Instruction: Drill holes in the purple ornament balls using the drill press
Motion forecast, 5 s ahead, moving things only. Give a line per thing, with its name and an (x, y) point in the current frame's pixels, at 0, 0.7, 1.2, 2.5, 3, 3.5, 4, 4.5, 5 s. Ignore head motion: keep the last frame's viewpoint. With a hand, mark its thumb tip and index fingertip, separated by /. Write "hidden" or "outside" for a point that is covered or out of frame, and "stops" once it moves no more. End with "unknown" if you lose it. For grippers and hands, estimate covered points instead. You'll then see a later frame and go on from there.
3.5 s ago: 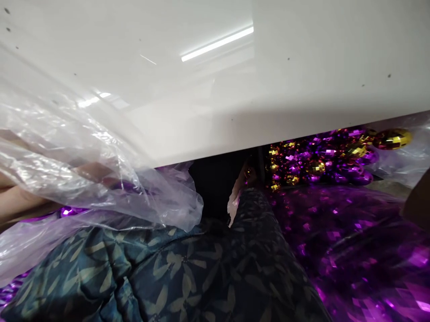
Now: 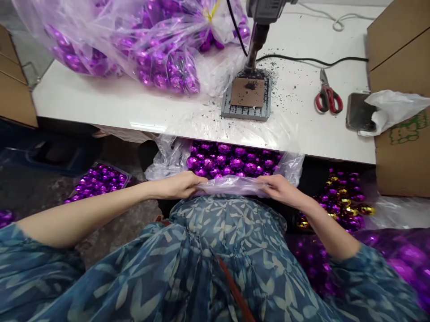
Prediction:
large bag of purple balls with yellow tie: (138, 40) (138, 40) (138, 40) (144, 3) outside stops
left hand: (194, 187)/(197, 194) (203, 205)/(205, 216) (208, 204)/(209, 210) outside outside unknown
right hand: (254, 191)/(254, 185) (218, 169)/(215, 159) unknown

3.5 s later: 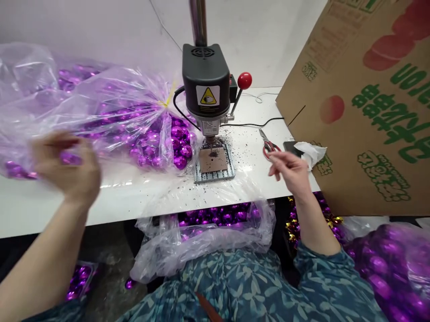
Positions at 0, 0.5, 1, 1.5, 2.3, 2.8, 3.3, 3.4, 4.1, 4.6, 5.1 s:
drill press lever with red knob: (245, 80) (245, 80) (245, 80) (245, 80) (245, 77) (247, 77) (247, 77) (245, 76) (242, 83) (242, 87) (242, 117)
purple faceted ornament ball: hidden hidden hidden (171, 145) (182, 146) (188, 154) (201, 153) (204, 152) (211, 153) stops
right hand: (269, 159)/(261, 158) (234, 184)/(234, 180) (249, 154)/(248, 152) (247, 28)/(251, 33) (230, 33)/(244, 46) (235, 25)/(245, 49) (246, 35)/(238, 61) (244, 37)/(238, 64) (240, 40)/(237, 69) (251, 35)/(247, 72) (253, 92)/(240, 71)

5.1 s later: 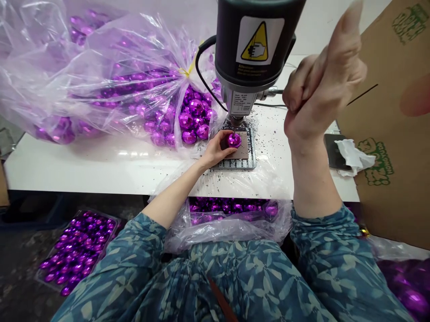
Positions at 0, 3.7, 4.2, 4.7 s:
drill press lever with red knob: (299, 92) (300, 56) (301, 67) (302, 81)
left hand: (237, 150)/(233, 134) (226, 138)/(224, 130) (235, 147)/(229, 132) (236, 149)/(230, 133)
right hand: (352, 36)/(315, 2) (332, 1)/(313, 39) unknown

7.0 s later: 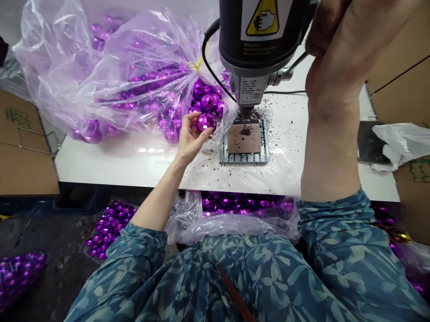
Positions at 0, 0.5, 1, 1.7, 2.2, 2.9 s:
drill press lever with red knob: (322, 34) (322, 36) (321, 39) (320, 59) (319, 77) (311, 104)
purple faceted ornament ball: (206, 123) (233, 138) (240, 133) (244, 134) stops
left hand: (211, 130)/(205, 112) (238, 144)/(230, 128) (243, 141)/(236, 121) (248, 145)/(243, 126) stops

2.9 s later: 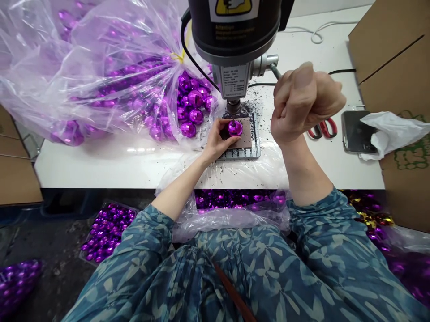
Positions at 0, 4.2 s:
drill press lever with red knob: (296, 94) (307, 41)

